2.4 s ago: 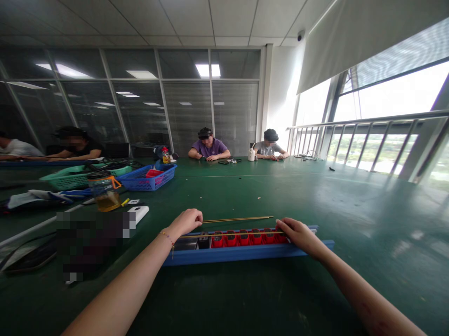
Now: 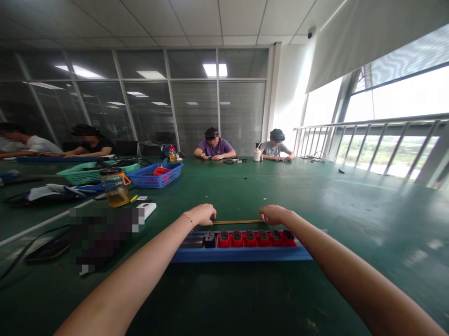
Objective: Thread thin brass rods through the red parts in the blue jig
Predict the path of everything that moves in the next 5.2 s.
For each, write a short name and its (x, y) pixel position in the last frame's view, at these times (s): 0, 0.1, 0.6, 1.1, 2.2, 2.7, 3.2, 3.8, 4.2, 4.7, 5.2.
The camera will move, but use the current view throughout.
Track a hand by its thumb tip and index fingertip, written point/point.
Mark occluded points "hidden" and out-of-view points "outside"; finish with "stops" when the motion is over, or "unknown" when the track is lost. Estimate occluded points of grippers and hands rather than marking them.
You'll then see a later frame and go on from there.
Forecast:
thin brass rod: (237, 221) (238, 221) (239, 213) (244, 208) (247, 228) (248, 230) (248, 230) (246, 231) (245, 231) (240, 204) (239, 220)
thin brass rod: (237, 222) (238, 222) (239, 213) (244, 209) (247, 229) (247, 232) (247, 232) (245, 232) (244, 232) (239, 232) (239, 232)
thin brass rod: (237, 223) (238, 223) (239, 214) (244, 209) (247, 231) (248, 233) (248, 234) (246, 234) (246, 234) (241, 235) (241, 235)
left hand: (211, 224)/(215, 220) (211, 224)/(215, 222) (213, 217)/(216, 218) (220, 213)/(218, 213) (217, 225)/(212, 229) (218, 228)/(213, 231) (217, 228)/(213, 232) (213, 229)/(211, 234) (212, 230)/(210, 234) (200, 191)/(200, 189) (208, 220)/(208, 220)
right hand: (268, 220)/(263, 221) (268, 221)/(263, 221) (267, 217)/(265, 220) (276, 208)/(268, 208) (284, 225)/(293, 232) (285, 225)/(293, 232) (288, 226)/(289, 231) (288, 225)/(290, 235) (288, 227)/(289, 235) (292, 219)/(287, 229) (287, 228)/(287, 232)

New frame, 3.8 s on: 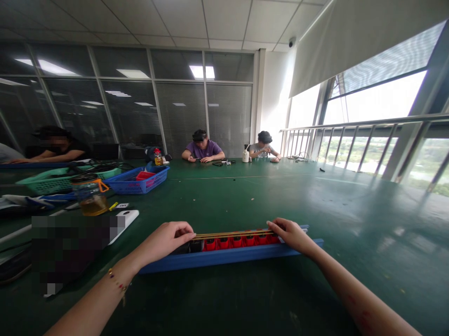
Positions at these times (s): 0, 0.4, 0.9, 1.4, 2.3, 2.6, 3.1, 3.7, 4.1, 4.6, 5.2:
thin brass rod: (230, 232) (229, 232) (224, 206) (225, 223) stops
thin brass rod: (230, 234) (229, 234) (225, 234) (225, 234) (226, 234) (228, 234) (225, 212) (227, 225) stops
thin brass rod: (230, 236) (229, 236) (224, 237) (224, 237) (224, 237) (224, 237) (224, 237) (224, 237) (224, 237) (230, 235) (231, 225)
left hand: (196, 234)/(195, 238) (195, 235)/(194, 239) (182, 196)/(182, 193) (193, 224)/(193, 225) (194, 235)/(194, 238) (194, 235)/(191, 239) (186, 212)/(183, 214) (195, 230)/(193, 231) (201, 222)/(196, 227) (194, 237)/(193, 239) (195, 227)/(195, 229)
right hand: (270, 224)/(272, 233) (269, 225)/(272, 233) (273, 218)/(270, 227) (269, 227)/(269, 231) (269, 227)/(269, 230) (269, 227)/(270, 231) (274, 219)/(271, 222) (270, 226)/(271, 231) (270, 226)/(271, 233) (270, 226)/(271, 231) (275, 214)/(274, 214)

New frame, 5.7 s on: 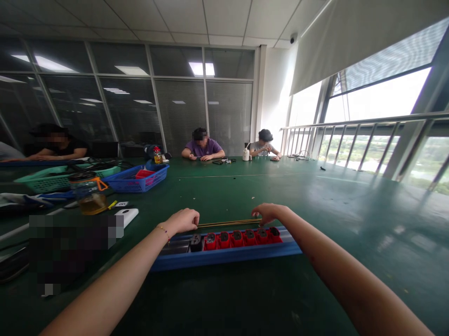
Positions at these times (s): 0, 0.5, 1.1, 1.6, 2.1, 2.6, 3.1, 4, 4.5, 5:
thin brass rod: (226, 222) (225, 223) (232, 211) (232, 229) (231, 231) (231, 231) (233, 232) (231, 229) (215, 213) (228, 221)
thin brass rod: (227, 223) (225, 224) (232, 211) (232, 231) (231, 234) (231, 233) (233, 234) (225, 235) stops
thin brass rod: (229, 225) (226, 225) (232, 212) (232, 233) (232, 238) (231, 235) (233, 236) (225, 237) stops
left hand: (197, 228)/(196, 227) (189, 229)/(196, 227) (197, 215)/(197, 213) (194, 228)/(187, 236) (191, 231)/(184, 245) (193, 228)/(187, 239) (194, 231)/(188, 242) (193, 228)/(191, 232) (183, 210)/(181, 212) (197, 226)/(198, 227)
right hand: (262, 227)/(251, 217) (261, 225)/(255, 222) (268, 213)/(265, 215) (278, 219)/(278, 222) (276, 222)/(274, 224) (273, 225)/(274, 229) stops

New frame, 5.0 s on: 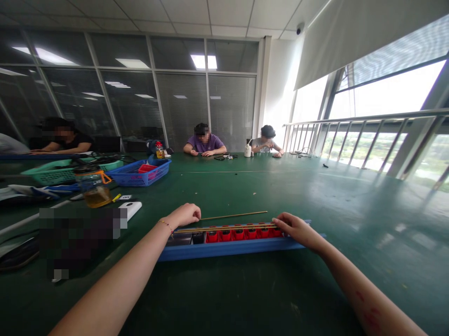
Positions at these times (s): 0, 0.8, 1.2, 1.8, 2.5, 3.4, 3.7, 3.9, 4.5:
thin brass rod: (226, 227) (231, 226) (232, 225) (230, 212) (229, 217) (227, 216) (227, 216) (227, 216) (224, 219)
thin brass rod: (226, 230) (226, 230) (226, 230) (226, 230) (226, 230) (236, 206) (233, 218) (230, 218) (224, 220)
left hand: (199, 220)/(200, 221) (197, 230)/(199, 228) (198, 228)/(194, 230) (195, 213)/(193, 215) (200, 215)/(196, 217) (192, 208)/(191, 211) (197, 222)/(196, 223) (195, 224)/(195, 222) (190, 222)/(197, 222)
right hand: (275, 221)/(276, 226) (275, 221)/(277, 227) (275, 222)/(275, 227) (275, 220)/(278, 227) (275, 221)/(278, 227) (283, 209)/(283, 216) (271, 208)/(272, 209) (256, 215)/(252, 208) (254, 220)/(248, 217)

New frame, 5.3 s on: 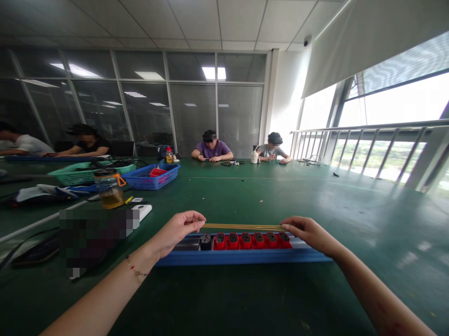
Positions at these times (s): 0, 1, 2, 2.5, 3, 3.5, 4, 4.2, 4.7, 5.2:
thin brass rod: (243, 225) (246, 233) (248, 234) (243, 234) (243, 230) (239, 218) (236, 221) (235, 222) (230, 224) (230, 224)
thin brass rod: (243, 227) (246, 235) (247, 236) (243, 236) (238, 235) (238, 235) (238, 235) (238, 235) (242, 231) (255, 225)
thin brass rod: (243, 228) (246, 238) (247, 238) (242, 237) (237, 237) stops
left hand: (205, 222)/(207, 221) (209, 231)/(209, 234) (209, 230)/(211, 233) (201, 230)/(192, 241) (199, 229)/(201, 228) (188, 219)/(192, 215) (198, 222)/(199, 225) (198, 224)/(200, 226) (195, 229)/(197, 229) (195, 229)/(197, 229)
right hand: (285, 227)/(280, 229) (283, 228)/(289, 235) (285, 222)/(289, 232) (283, 228)/(291, 240) (285, 230)/(286, 234) (288, 224)/(286, 225) (286, 231)/(289, 238) (286, 232)/(292, 242) (290, 223)/(293, 233) (298, 216)/(300, 224)

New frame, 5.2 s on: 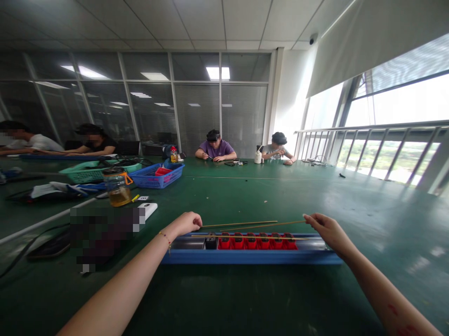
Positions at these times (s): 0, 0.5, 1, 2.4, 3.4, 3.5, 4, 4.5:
thin brass rod: (239, 223) (239, 223) (239, 223) (239, 223) (239, 223) (239, 223) (232, 225) (231, 214)
thin brass rod: (261, 225) (244, 227) (241, 226) (235, 227) (235, 227) (235, 227) (232, 227) (230, 217)
thin brass rod: (243, 237) (243, 237) (243, 237) (229, 234) (231, 229) (232, 229) (232, 227) (230, 218)
right hand: (305, 217)/(307, 225) (282, 228)/(281, 227) (279, 227)/(274, 223) (274, 239)/(270, 241) (267, 228)/(265, 228) (265, 227)/(262, 227) (267, 226)/(260, 226) (257, 212)/(255, 212)

